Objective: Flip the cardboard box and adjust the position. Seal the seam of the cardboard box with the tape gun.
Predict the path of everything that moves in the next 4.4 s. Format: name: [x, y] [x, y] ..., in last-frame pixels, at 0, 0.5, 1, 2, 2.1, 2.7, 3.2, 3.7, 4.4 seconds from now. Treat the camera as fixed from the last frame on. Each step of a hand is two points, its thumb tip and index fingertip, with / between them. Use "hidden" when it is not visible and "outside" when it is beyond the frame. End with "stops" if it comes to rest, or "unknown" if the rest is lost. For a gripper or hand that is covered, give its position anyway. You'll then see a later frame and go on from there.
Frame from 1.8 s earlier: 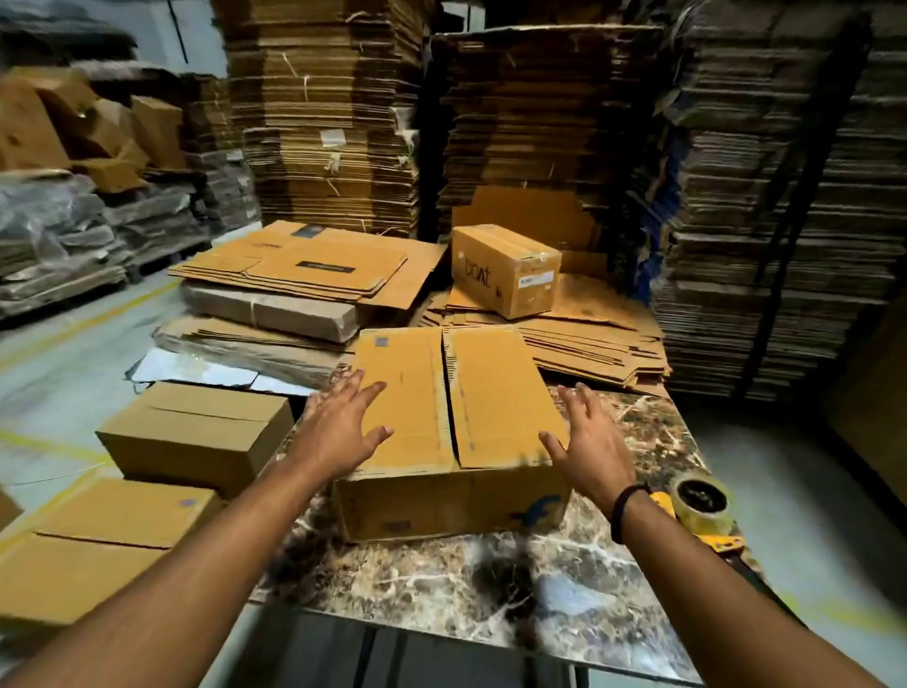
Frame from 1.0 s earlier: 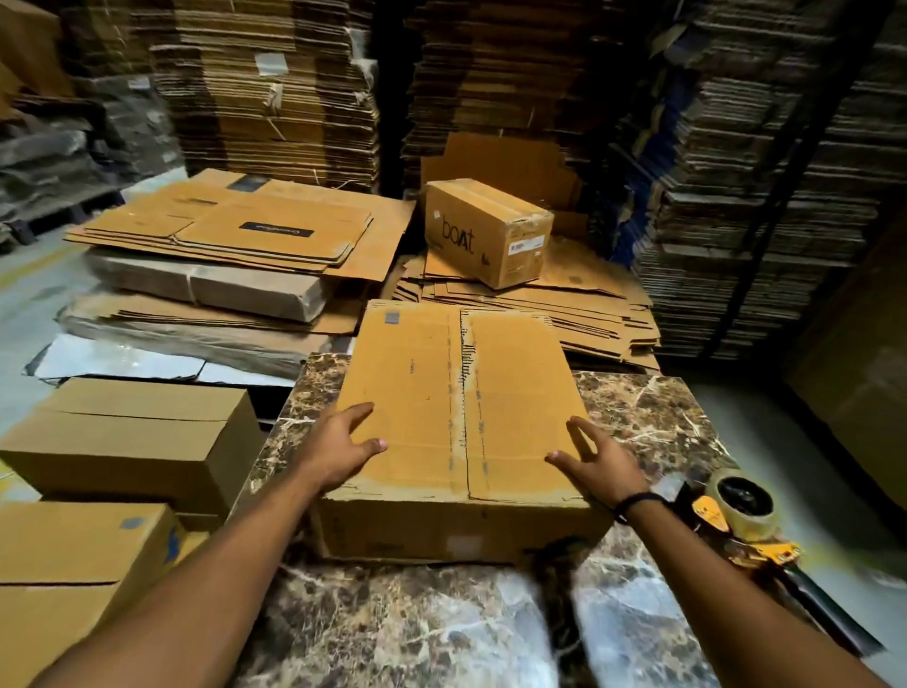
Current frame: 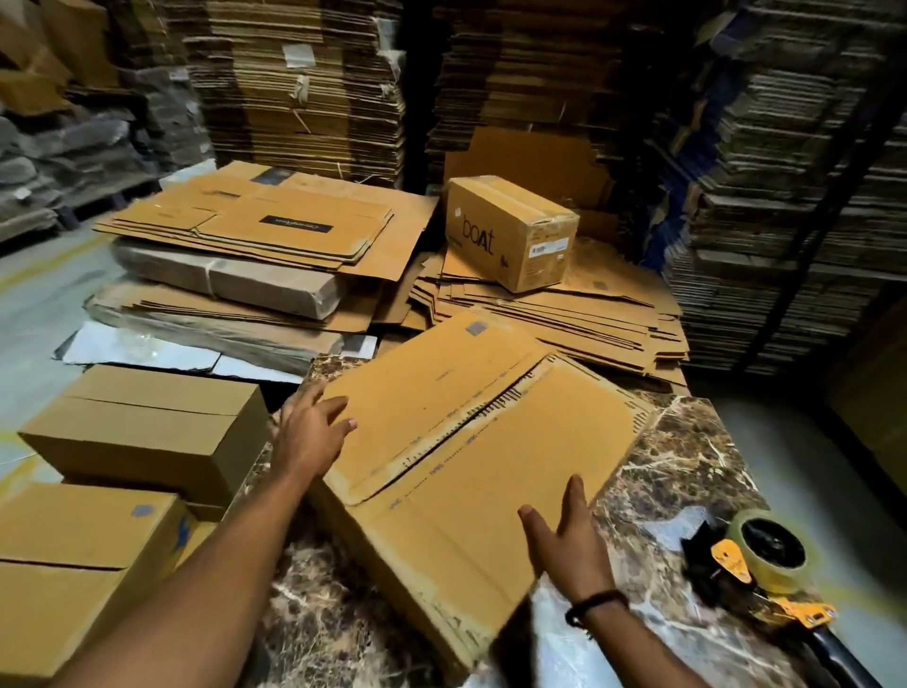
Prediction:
large brown Flipkart cardboard box: [475, 475] [464, 465] [486, 468] [505, 461] [502, 457] [486, 457] stops
yellow and black tape gun: [769, 579] [769, 579] [769, 579] [769, 579] [769, 579] [762, 580] [759, 572] [715, 401] [424, 349]
left hand: [355, 419]/[343, 398] [423, 489]/[389, 448] [387, 452]/[374, 399] [434, 431]/[428, 404] [483, 451]/[475, 417] [618, 490]/[611, 453] [618, 488]/[610, 453] [626, 467]/[615, 436] [345, 350]/[367, 349]
right hand: [525, 508]/[574, 471] [592, 418]/[622, 387] [628, 465]/[659, 455] [642, 487]/[666, 468] [670, 488]/[674, 472] [801, 661]/[814, 650] [779, 636]/[800, 654] [712, 458]/[732, 466] [452, 396]/[458, 389]

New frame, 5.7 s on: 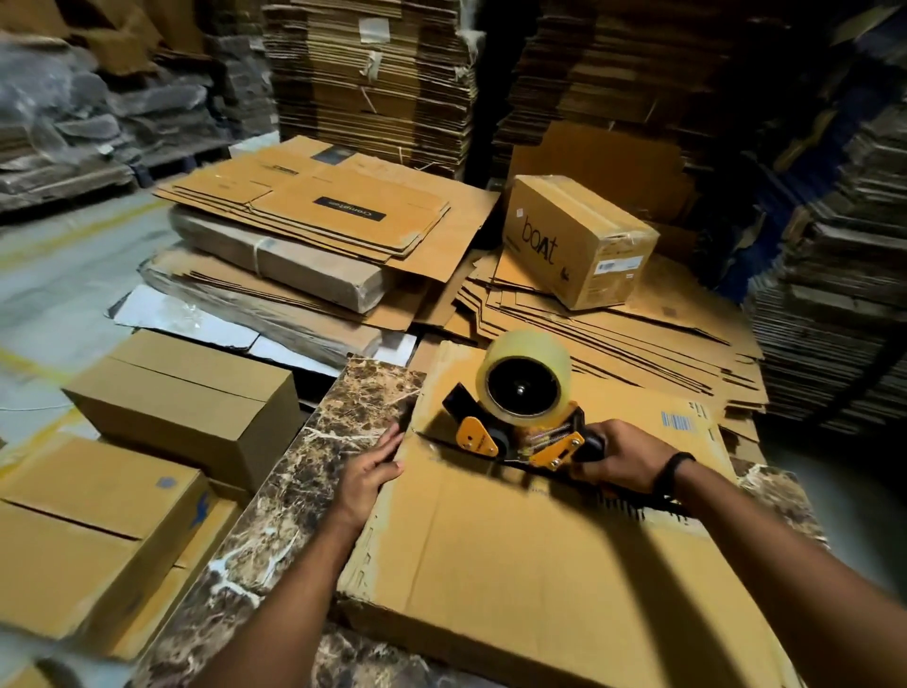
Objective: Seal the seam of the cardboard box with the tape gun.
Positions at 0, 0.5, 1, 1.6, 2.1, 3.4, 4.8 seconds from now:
large brown Flipkart cardboard box: [553, 532] [558, 529] [566, 528] [587, 534] [577, 534] [598, 520] [594, 503]
yellow and black tape gun: [522, 418] [520, 437] [535, 436] [582, 462] [657, 483] [799, 511] [864, 563]
left hand: [408, 469]/[395, 435] [408, 471]/[417, 421] [453, 466]/[448, 436] [518, 487]/[497, 438] [549, 502]/[541, 454] [674, 527]/[651, 477] [801, 596]/[781, 514]
right hand: [570, 470]/[573, 462] [573, 487]/[572, 477] [590, 488]/[594, 477] [642, 507]/[642, 495] [713, 532]/[718, 518] [878, 557]/[880, 541] outside

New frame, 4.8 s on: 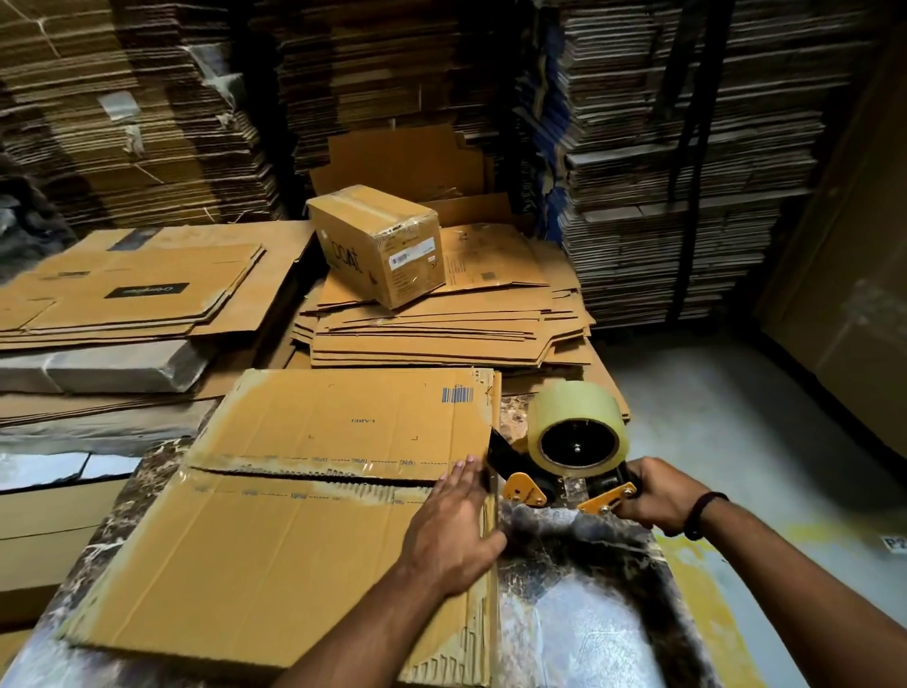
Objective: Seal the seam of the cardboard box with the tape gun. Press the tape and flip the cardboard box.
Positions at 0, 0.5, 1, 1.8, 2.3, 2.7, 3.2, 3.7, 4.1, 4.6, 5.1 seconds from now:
large brown Flipkart cardboard box: [319, 514] [318, 515] [317, 515] [315, 520] [310, 526] [302, 525] [303, 523] [306, 524] [311, 532] [303, 519] [315, 517]
yellow and black tape gun: [571, 461] [560, 490] [556, 491] [582, 521] stops
left hand: [498, 521]/[477, 452] [498, 526]/[484, 471] [495, 524]/[480, 461] [498, 526]/[482, 455] [497, 528]/[480, 458] [480, 511]/[481, 462] [469, 500]/[482, 464] [365, 514]/[379, 471] [267, 495]/[282, 458] [192, 497]/[201, 443] [187, 489]/[192, 449]
right hand: [621, 510]/[629, 505] [609, 536]/[609, 531] [595, 551]/[612, 547] [632, 612]/[641, 605] [613, 581]/[644, 574] [496, 485]/[489, 464] [490, 499]/[479, 488] [442, 506]/[461, 467] [371, 511]/[387, 469] [280, 504]/[298, 463] [285, 503]/[302, 464]

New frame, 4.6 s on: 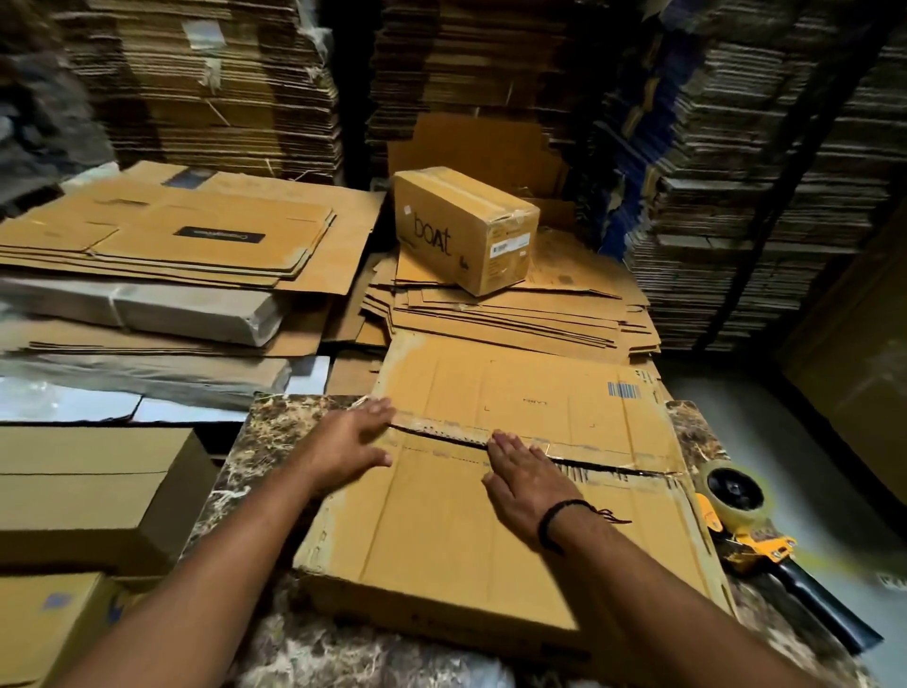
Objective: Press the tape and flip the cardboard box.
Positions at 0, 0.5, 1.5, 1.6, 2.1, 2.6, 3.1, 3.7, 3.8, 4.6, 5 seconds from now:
large brown Flipkart cardboard box: [510, 489] [513, 489] [497, 511] [495, 512] [491, 506] [489, 510] [520, 489] [521, 480] [521, 480] [516, 492] [518, 491]
yellow and black tape gun: [740, 525] [740, 525] [740, 525] [740, 525] [740, 525] [740, 525] [740, 525] [740, 525] [740, 525] [739, 520] [706, 517]
left hand: [392, 454]/[396, 401] [371, 445]/[364, 406] [402, 447]/[392, 416] [401, 452]/[385, 423] [462, 537]/[445, 491] [503, 569]/[468, 516] [485, 516]/[474, 479] [577, 647]/[554, 547] [573, 631]/[550, 543] [712, 649]/[695, 538] [707, 631]/[702, 539]
right hand: [487, 472]/[490, 434] [489, 471]/[490, 436] [630, 522]/[663, 495] [626, 507]/[654, 475] [613, 473]/[635, 417] [633, 526]/[623, 458] [640, 553]/[647, 518] [577, 640]/[589, 569] [576, 629]/[590, 568] [774, 590]/[753, 554] [781, 597]/[792, 571]

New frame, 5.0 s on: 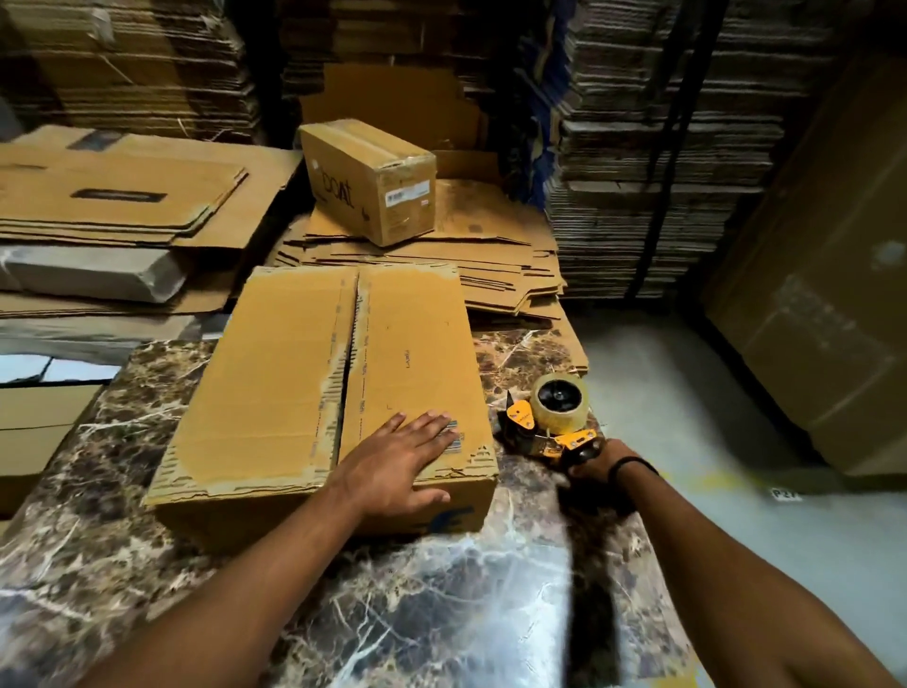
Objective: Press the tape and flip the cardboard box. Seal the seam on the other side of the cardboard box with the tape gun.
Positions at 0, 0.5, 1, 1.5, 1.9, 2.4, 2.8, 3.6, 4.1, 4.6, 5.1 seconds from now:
yellow and black tape gun: [556, 428] [558, 430] [537, 366] [325, 367] [155, 438] [166, 454] [166, 451] [164, 449] [285, 432] [297, 439] [285, 441]
left hand: [453, 490]/[461, 420] [453, 487]/[460, 418] [459, 486]/[454, 420] [220, 452]/[222, 402] [103, 557]/[82, 498] [170, 542]/[145, 525] [173, 550]/[153, 536] [151, 530]/[156, 534] [157, 517]/[158, 507] [174, 540]/[140, 505] [192, 528]/[158, 473]
right hand: [570, 477]/[592, 459] [574, 483]/[588, 488] [533, 426]/[548, 424] [344, 445]/[354, 438] [199, 477]/[218, 455] [216, 484]/[227, 461] [218, 483]/[231, 457] [218, 481]/[232, 458] [314, 471]/[329, 458] [331, 471]/[344, 460] [326, 477]/[337, 463]

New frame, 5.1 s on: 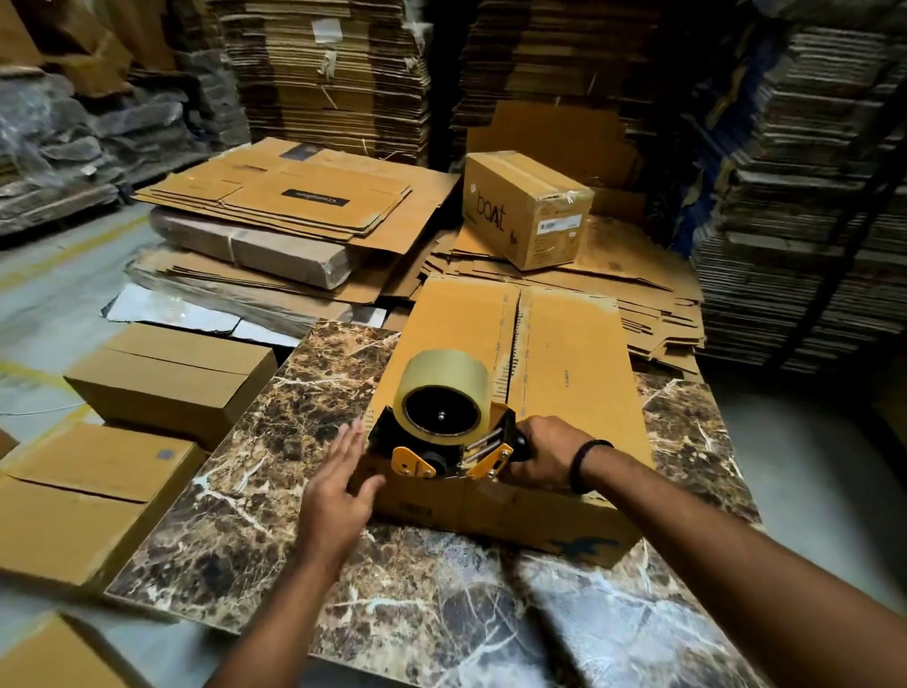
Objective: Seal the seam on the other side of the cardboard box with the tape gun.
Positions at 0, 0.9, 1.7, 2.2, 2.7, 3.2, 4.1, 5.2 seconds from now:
yellow and black tape gun: [446, 430] [546, 450] [632, 470] [704, 497] [740, 513] [733, 513] [725, 539] [716, 515]
left hand: [377, 484]/[364, 430] [430, 500]/[437, 452] [485, 512]/[514, 472] [533, 521]/[546, 477] [516, 518]/[542, 463] [623, 539]/[632, 497] [633, 529]/[639, 487] [634, 531]/[631, 487]
right hand: [503, 471]/[513, 461] [605, 495]/[623, 487] [675, 522]/[679, 521] [754, 556]/[754, 549] [750, 563]/[747, 539] [745, 559]/[740, 536] [727, 600]/[725, 584] [760, 575]/[760, 568]

